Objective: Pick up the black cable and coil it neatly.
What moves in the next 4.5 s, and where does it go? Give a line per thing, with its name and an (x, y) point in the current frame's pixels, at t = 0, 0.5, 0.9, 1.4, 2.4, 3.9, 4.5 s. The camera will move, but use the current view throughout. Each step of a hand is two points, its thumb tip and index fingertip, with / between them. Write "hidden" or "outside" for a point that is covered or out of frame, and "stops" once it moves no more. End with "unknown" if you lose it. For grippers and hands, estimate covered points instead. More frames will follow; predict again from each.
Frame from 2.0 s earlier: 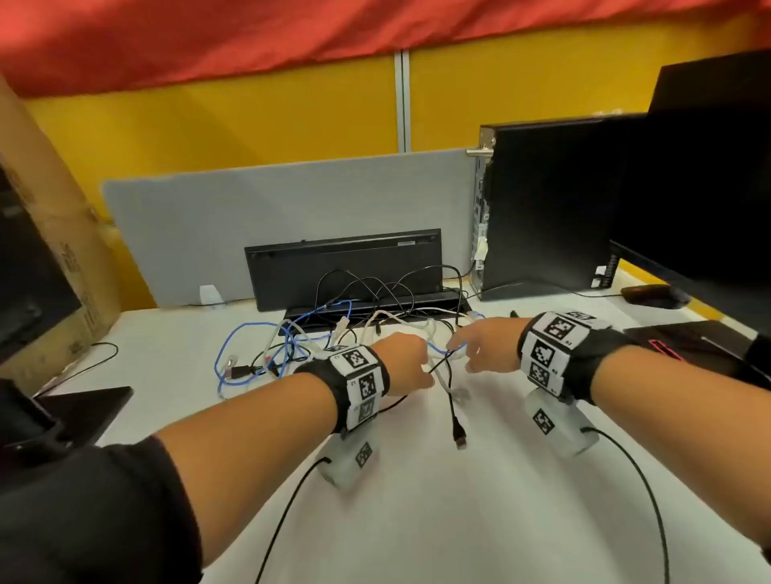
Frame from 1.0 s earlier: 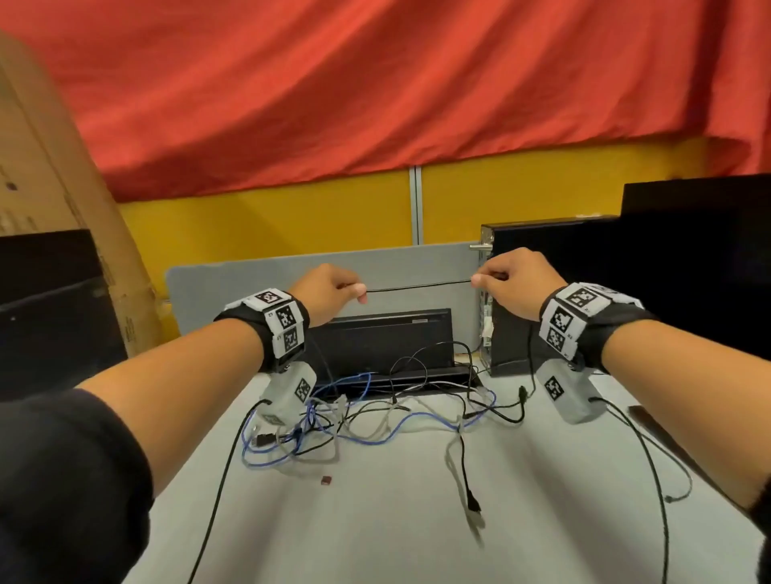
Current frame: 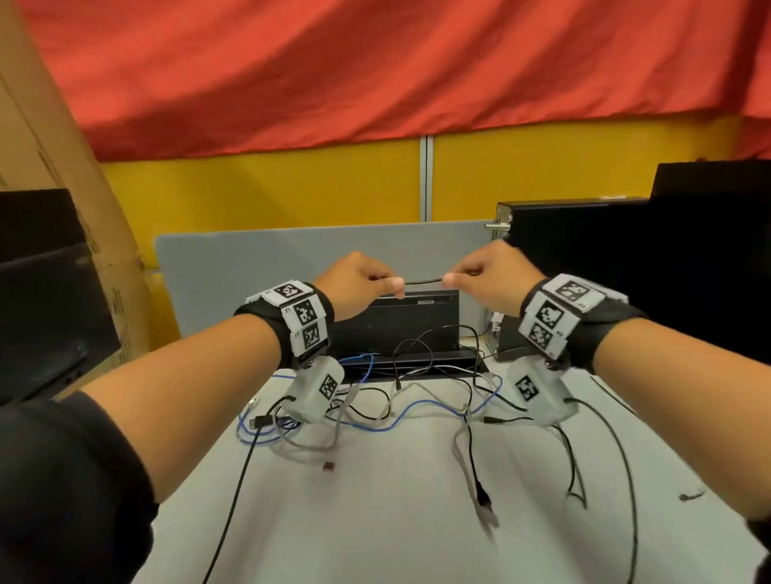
black USB cable: (424, 282) (450, 270) (439, 308) (431, 273) (370, 300) (412, 337) (397, 335)
left hand: (402, 277)/(401, 296) (346, 275)/(346, 292) (390, 274)/(390, 291) (375, 281)/(370, 303) (331, 253)/(341, 259) (404, 312)/(437, 312) (401, 322)/(418, 310)
right hand: (441, 274)/(444, 287) (531, 258)/(529, 268) (448, 286)/(443, 266) (463, 260)/(467, 270) (514, 323)/(504, 321) (429, 309)/(429, 336) (405, 334)/(419, 357)

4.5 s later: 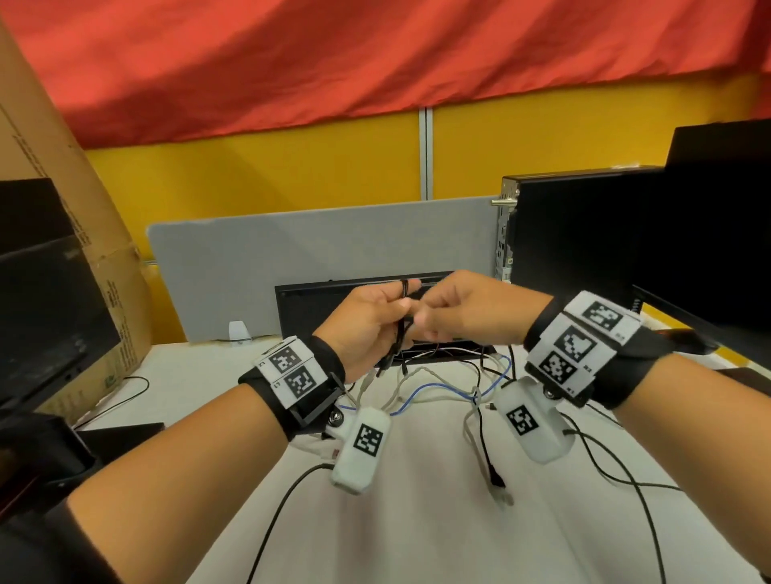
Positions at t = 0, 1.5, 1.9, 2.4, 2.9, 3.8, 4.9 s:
black USB cable: (404, 319) (426, 319) (429, 312) (402, 296) (431, 330) (434, 311) (421, 307)
left hand: (407, 306)/(424, 292) (420, 289)/(452, 290) (433, 283)/(461, 277) (397, 264)/(402, 256) (434, 295)/(459, 307) (418, 273)/(455, 284) (428, 320)/(438, 322)
right hand: (412, 318)/(428, 342) (424, 269)/(433, 283) (447, 281)/(437, 294) (436, 338)/(432, 362) (443, 278)/(452, 287) (446, 294)/(430, 295) (438, 285)/(434, 288)

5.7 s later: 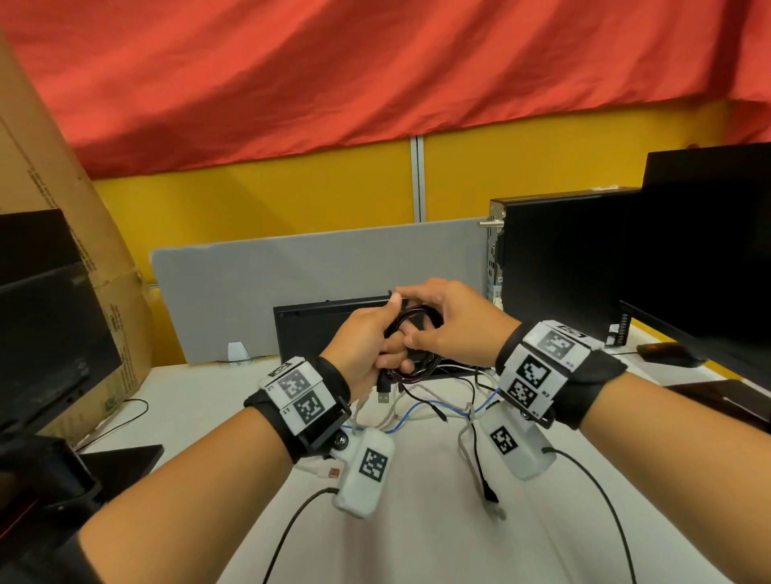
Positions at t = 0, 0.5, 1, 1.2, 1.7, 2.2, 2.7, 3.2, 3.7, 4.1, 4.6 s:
black USB cable: (416, 340) (409, 345) (411, 348) (412, 343) (406, 344) (404, 350) (399, 328) (410, 333) (403, 327) (413, 335) (387, 331)
left hand: (400, 294)/(420, 326) (401, 288)/(416, 325) (397, 298)/(404, 324) (400, 293)/(410, 327) (404, 316)/(398, 337) (395, 316)/(398, 343) (370, 292)/(380, 313) (384, 294)/(395, 315) (376, 293)/(388, 313) (389, 300)/(406, 319) (365, 299)/(374, 320)
right hand: (402, 330)/(387, 295) (410, 320)/(394, 306) (405, 333)/(412, 318) (400, 312)/(395, 304) (428, 284)/(416, 308) (451, 300)/(436, 296) (425, 322)/(419, 325) (426, 307)/(422, 313) (408, 310)/(402, 298) (406, 305)/(399, 304) (432, 316)/(432, 322)

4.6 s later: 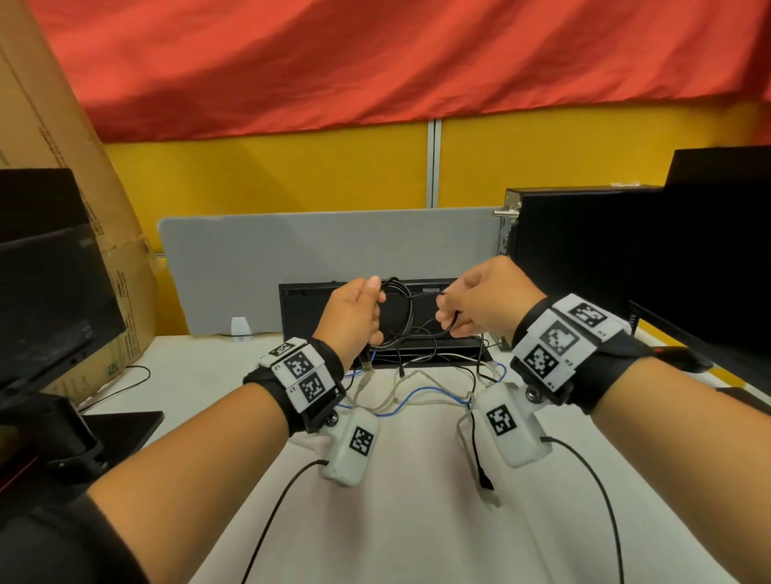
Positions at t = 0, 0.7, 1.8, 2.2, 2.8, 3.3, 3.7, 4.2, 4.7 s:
black USB cable: (395, 313) (407, 303) (416, 300) (424, 318) (417, 313) (415, 320) (414, 321) (412, 314) (407, 316)
left hand: (374, 280)/(383, 301) (377, 270)/(390, 290) (388, 271)/(404, 288) (397, 297)/(417, 307) (393, 273)/(411, 294) (397, 277)/(418, 296) (410, 278)/(423, 298) (401, 276)/(415, 296) (388, 279)/(393, 297)
right hand: (442, 301)/(441, 307) (435, 299)/(428, 300) (430, 289)/(430, 274) (428, 319)/(409, 298) (424, 314)/(437, 322) (433, 316)/(445, 327) (425, 312)/(414, 312) (413, 320)/(421, 312) (442, 289)/(439, 304)

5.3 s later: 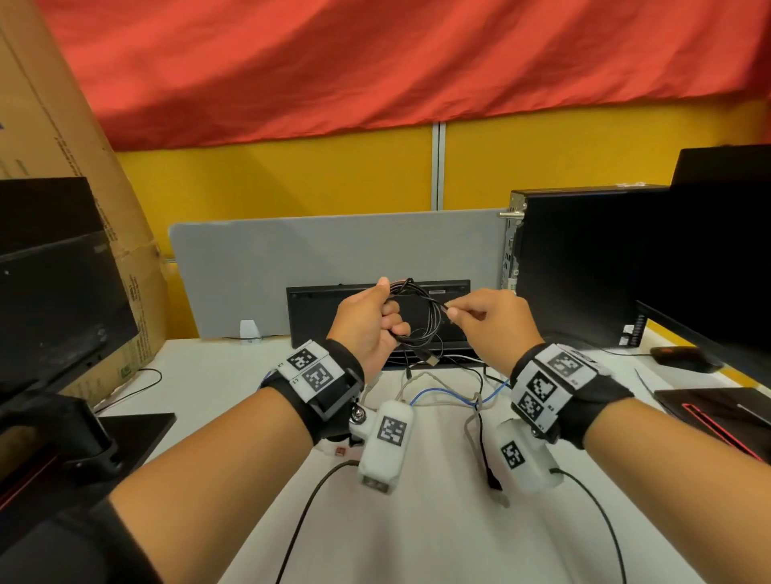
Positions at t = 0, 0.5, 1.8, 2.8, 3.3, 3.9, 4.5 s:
black USB cable: (413, 313) (415, 311) (406, 308) (429, 334) (427, 329) (440, 336) (433, 338)
left hand: (385, 284)/(396, 292) (386, 286)/(398, 287) (373, 289)/(384, 290) (416, 303)/(428, 319) (408, 301)/(422, 311) (428, 303)/(436, 319) (419, 306)/(430, 320)
right hand: (452, 306)/(444, 305) (436, 302)/(427, 309) (440, 328)/(435, 327) (456, 321)/(454, 324) (444, 325)/(442, 327) (459, 306)/(440, 304) (443, 317)/(442, 300)

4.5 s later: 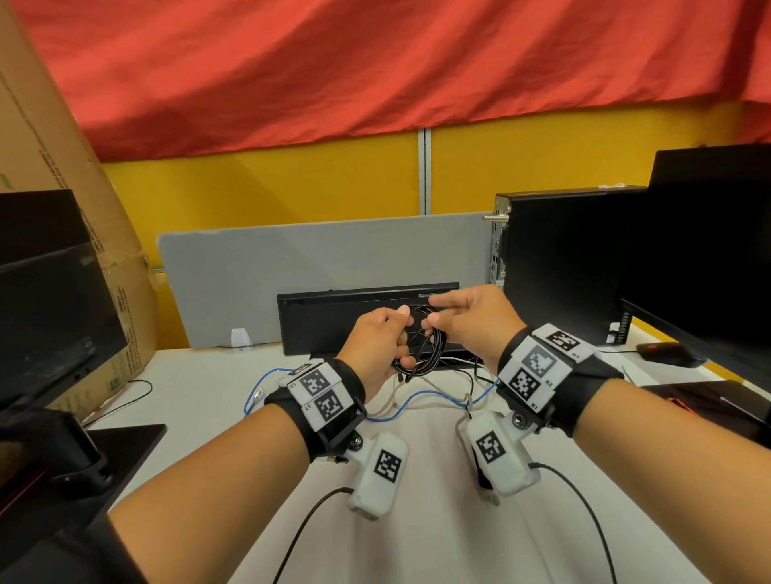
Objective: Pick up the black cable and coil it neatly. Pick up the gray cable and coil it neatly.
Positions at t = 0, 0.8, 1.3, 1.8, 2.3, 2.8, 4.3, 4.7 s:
black USB cable: (420, 341) (404, 348) (327, 371) (262, 472) (264, 487) stops
black cable with thick plug: (469, 409) (469, 409) (469, 409) (469, 409) (469, 409) (466, 468) (509, 263) (506, 250)
blue network cable: (417, 394) (417, 394) (417, 394) (417, 394) (417, 394) (417, 394) (414, 342) (369, 390)
left hand: (405, 309)/(416, 323) (384, 333)/(393, 337) (302, 356)/(303, 359) (238, 464)/(231, 465) (253, 432)/(255, 436) (431, 432)/(431, 441) (405, 299)/(411, 312) (379, 255)/(386, 270)
right hand: (429, 319)/(428, 303) (413, 354)/(400, 310) (343, 381)/(337, 374) (282, 438)/(298, 444) (370, 430)/(378, 433) (453, 455)/(487, 453) (568, 243)/(570, 264) (612, 260)/(612, 279)

